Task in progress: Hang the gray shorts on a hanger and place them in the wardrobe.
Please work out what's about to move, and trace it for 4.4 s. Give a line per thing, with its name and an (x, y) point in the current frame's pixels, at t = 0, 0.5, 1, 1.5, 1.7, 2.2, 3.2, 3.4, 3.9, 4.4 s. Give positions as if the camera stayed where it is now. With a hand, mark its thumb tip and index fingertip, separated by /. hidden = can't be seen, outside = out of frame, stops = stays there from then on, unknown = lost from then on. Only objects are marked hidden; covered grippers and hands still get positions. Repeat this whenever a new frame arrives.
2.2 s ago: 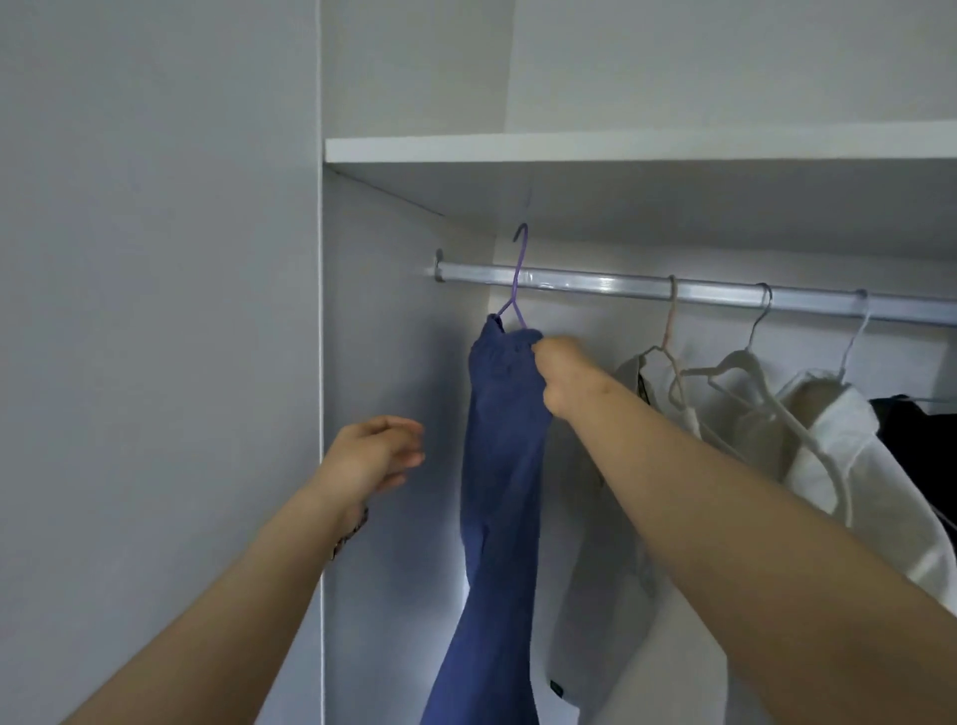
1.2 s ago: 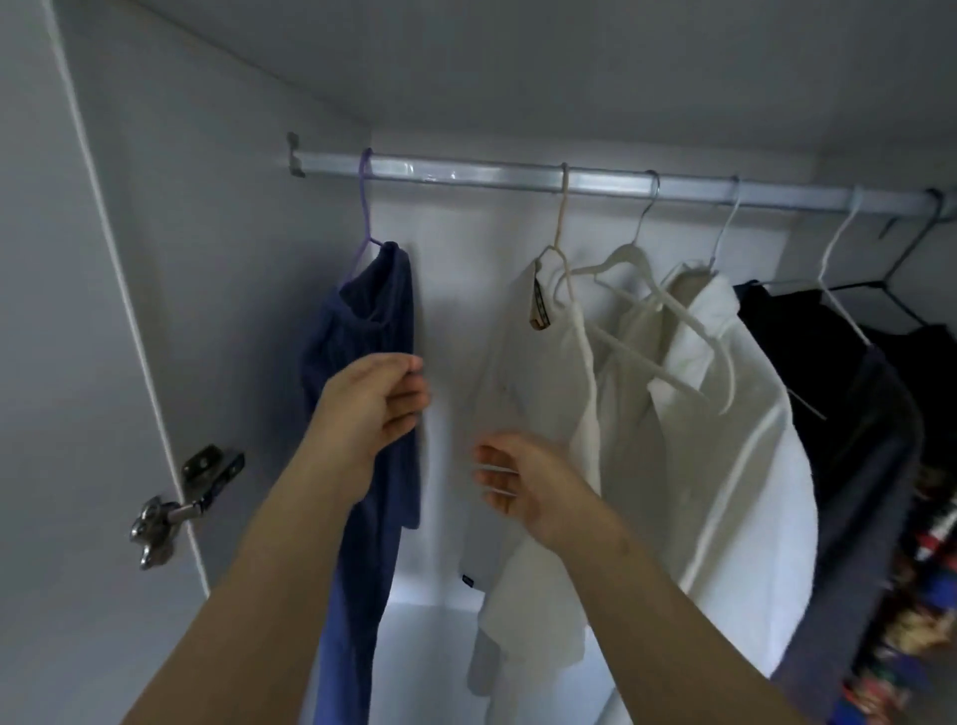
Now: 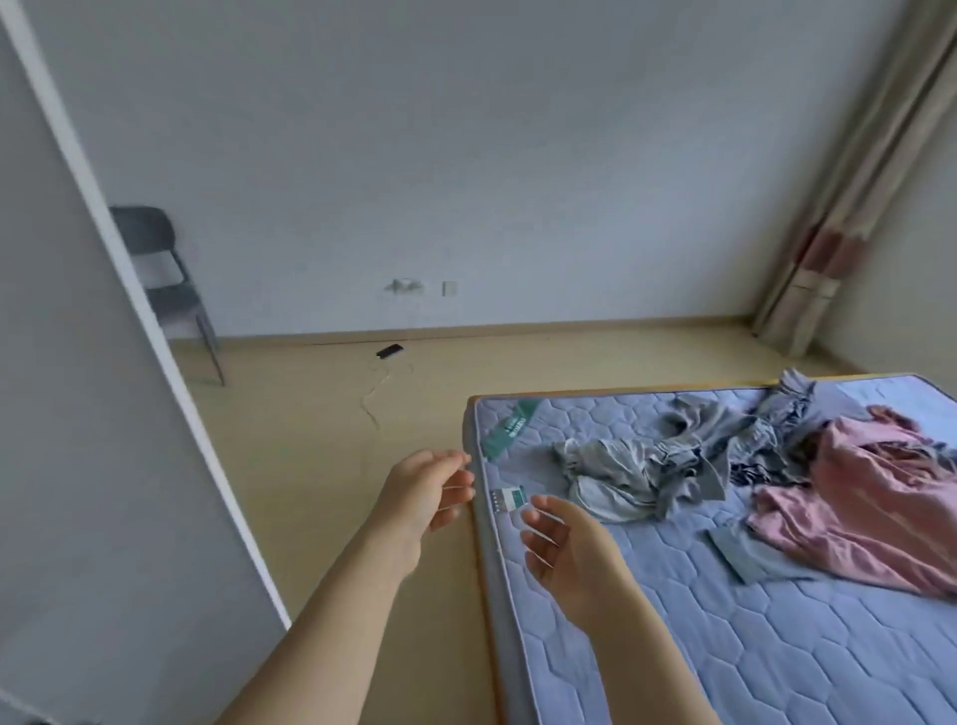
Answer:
gray shorts: (695, 448) (695, 448) (695, 448) (695, 448) (695, 448) (715, 450) (679, 554) (656, 595) (645, 682) (628, 681)
left hand: (464, 453)/(474, 458) (605, 433)/(614, 437) (640, 402)/(645, 401) (664, 466)/(670, 466) (667, 489)/(668, 491) (666, 489)/(669, 491) (645, 582)/(649, 569) (633, 638)/(643, 627) (635, 656)/(654, 667) (672, 640)/(723, 634)
right hand: (538, 505)/(535, 503) (670, 498)/(665, 495) (677, 462)/(674, 456) (689, 494)/(688, 486) (681, 515)/(681, 505) (676, 538)/(677, 530) (703, 622)/(689, 625) (702, 643)/(710, 654) (726, 719)/(747, 712) (733, 611)/(733, 575)

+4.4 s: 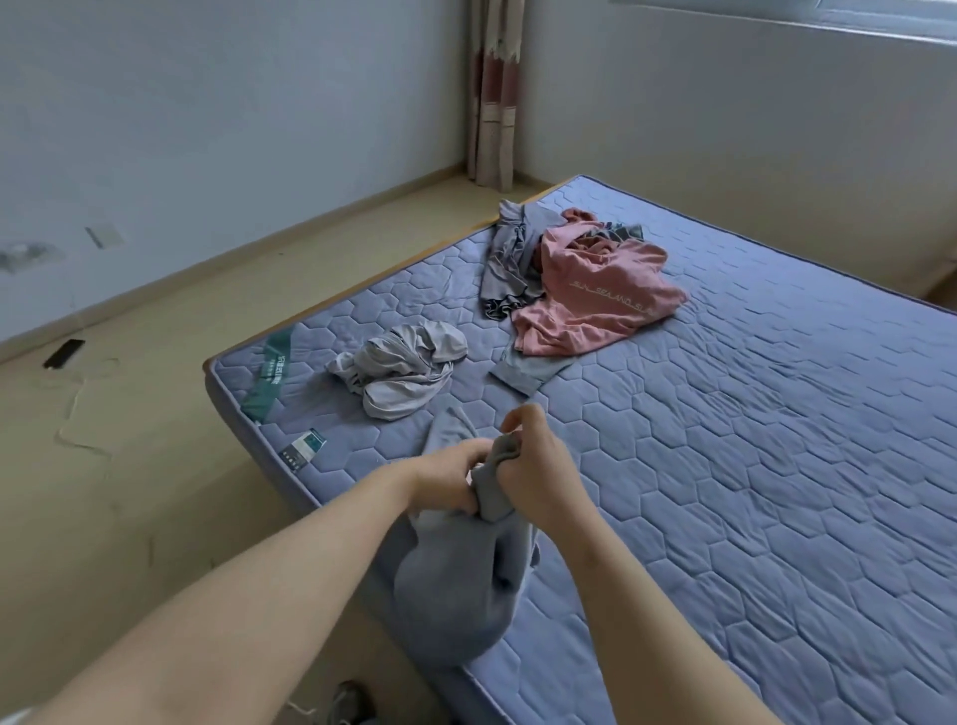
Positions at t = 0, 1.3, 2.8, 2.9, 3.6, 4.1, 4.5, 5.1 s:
gray shorts: (464, 553) (459, 484) hidden hidden hidden hidden hidden hidden
left hand: (475, 509)/(511, 475) (416, 366)/(400, 377) unknown
right hand: (507, 457)/(497, 425) (471, 379)/(497, 339) unknown

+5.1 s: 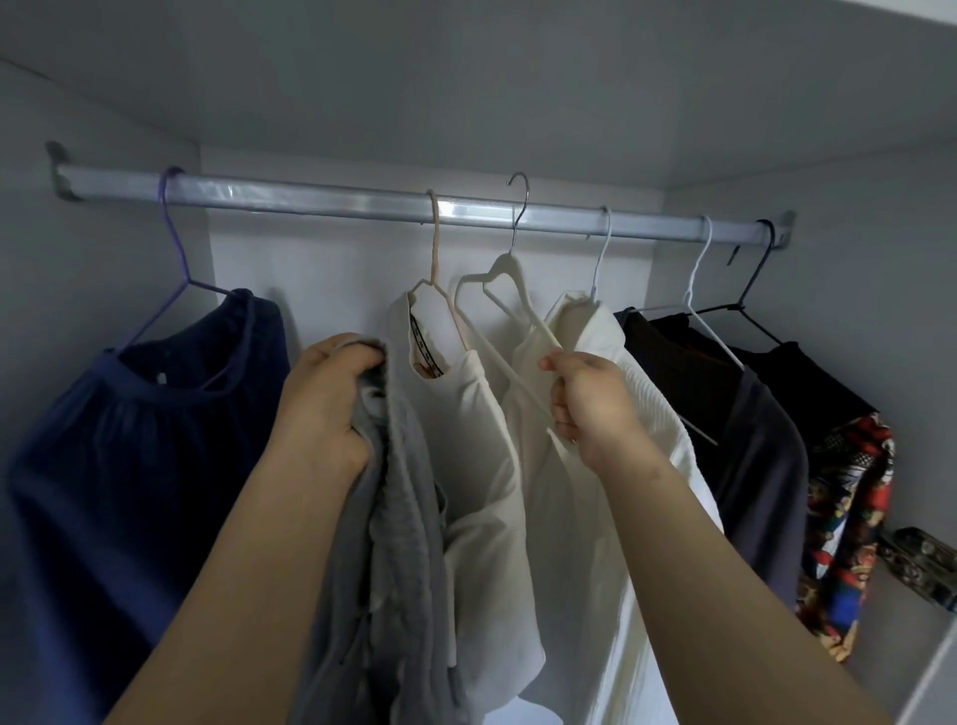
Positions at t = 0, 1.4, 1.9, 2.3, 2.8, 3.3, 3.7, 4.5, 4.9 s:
gray shorts: (386, 561) hidden hidden hidden outside hidden hidden hidden hidden
white plastic hanger: (511, 314) outside hidden hidden hidden hidden hidden hidden hidden
left hand: (386, 351)/(383, 363) outside unknown

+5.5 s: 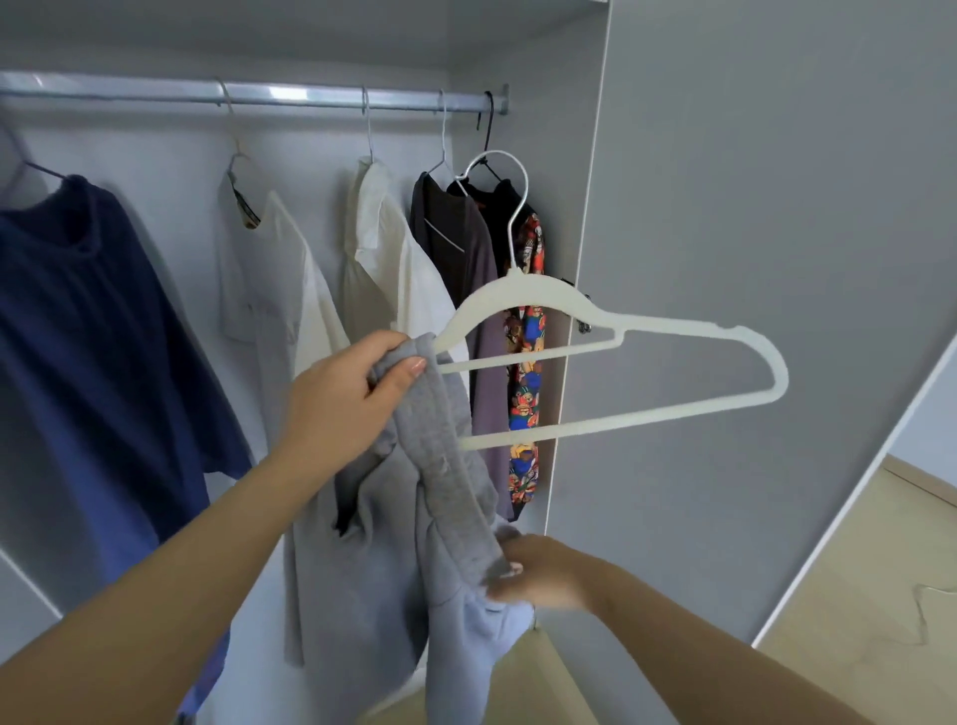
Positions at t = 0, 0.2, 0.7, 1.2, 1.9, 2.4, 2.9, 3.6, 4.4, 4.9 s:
gray shorts: (411, 546) (401, 533) (373, 575) (384, 557) (430, 574) (423, 587) (434, 579) (409, 543) (207, 295) (211, 306)
white plastic hanger: (526, 351) (493, 348) (436, 341) (417, 399) (425, 433) (426, 457) (413, 455) (337, 408) (106, 121) (147, 160)
left hand: (419, 349)/(414, 343) (388, 343)/(381, 332) (334, 338)/(330, 328) (314, 375)/(298, 382) (339, 421)/(325, 422) (322, 420)/(331, 449) (345, 369)/(369, 370) (326, 394)/(328, 345) (88, 166)/(91, 163) (103, 177)/(109, 176)
right hand: (491, 590)/(496, 586) (517, 602)/(515, 590) (547, 623)/(523, 585) (581, 551)/(576, 538) (541, 429)/(562, 441) (495, 467)/(505, 461) (483, 461)/(516, 473) (413, 418)/(433, 431) (164, 165)/(159, 175) (170, 193)/(182, 203)

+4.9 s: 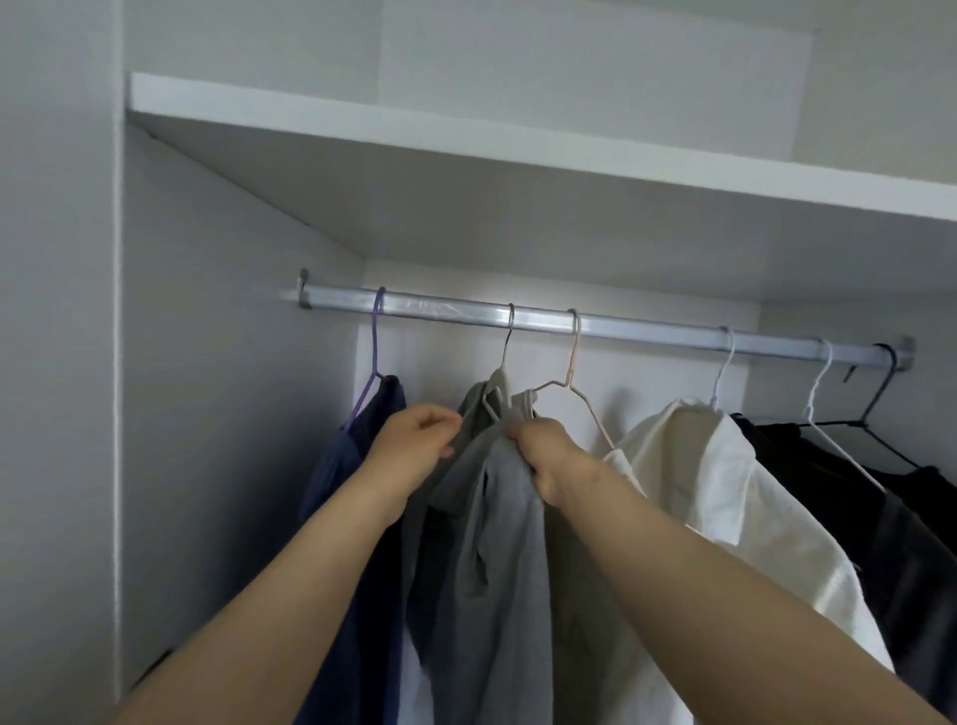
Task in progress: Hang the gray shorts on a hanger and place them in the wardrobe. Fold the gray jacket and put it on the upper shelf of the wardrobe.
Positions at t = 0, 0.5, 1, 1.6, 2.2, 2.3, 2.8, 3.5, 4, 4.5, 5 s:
gray shorts: (481, 561) (504, 626) (504, 626) hidden hidden hidden hidden hidden hidden hidden hidden
white plastic hanger: (496, 396) (523, 407) hidden hidden hidden hidden hidden hidden hidden hidden hidden
left hand: (457, 417)/(467, 419) (546, 452)/(564, 458) outside unknown
right hand: (496, 427)/(496, 433) (562, 461)/(543, 474) outside unknown

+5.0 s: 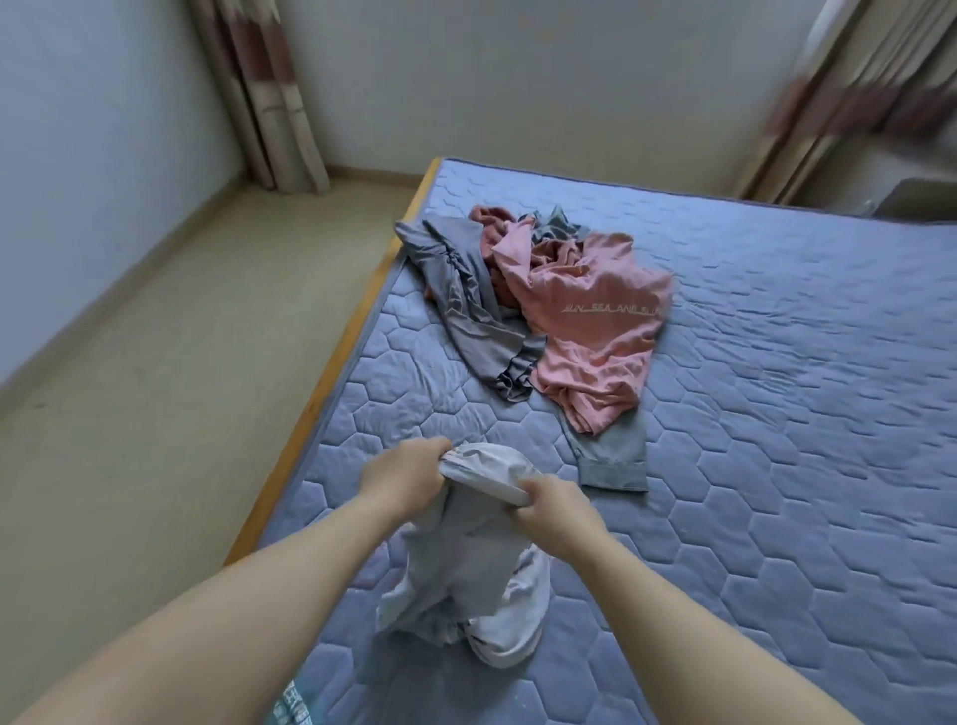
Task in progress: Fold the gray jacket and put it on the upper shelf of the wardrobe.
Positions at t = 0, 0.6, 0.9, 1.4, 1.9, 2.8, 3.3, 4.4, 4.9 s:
light gray jacket: (476, 553) (628, 199) (617, 101) (566, 306) (577, 321) (547, 433) (398, 347) (369, 372) (416, 369)
right hand: (519, 510)/(523, 519) outside unknown

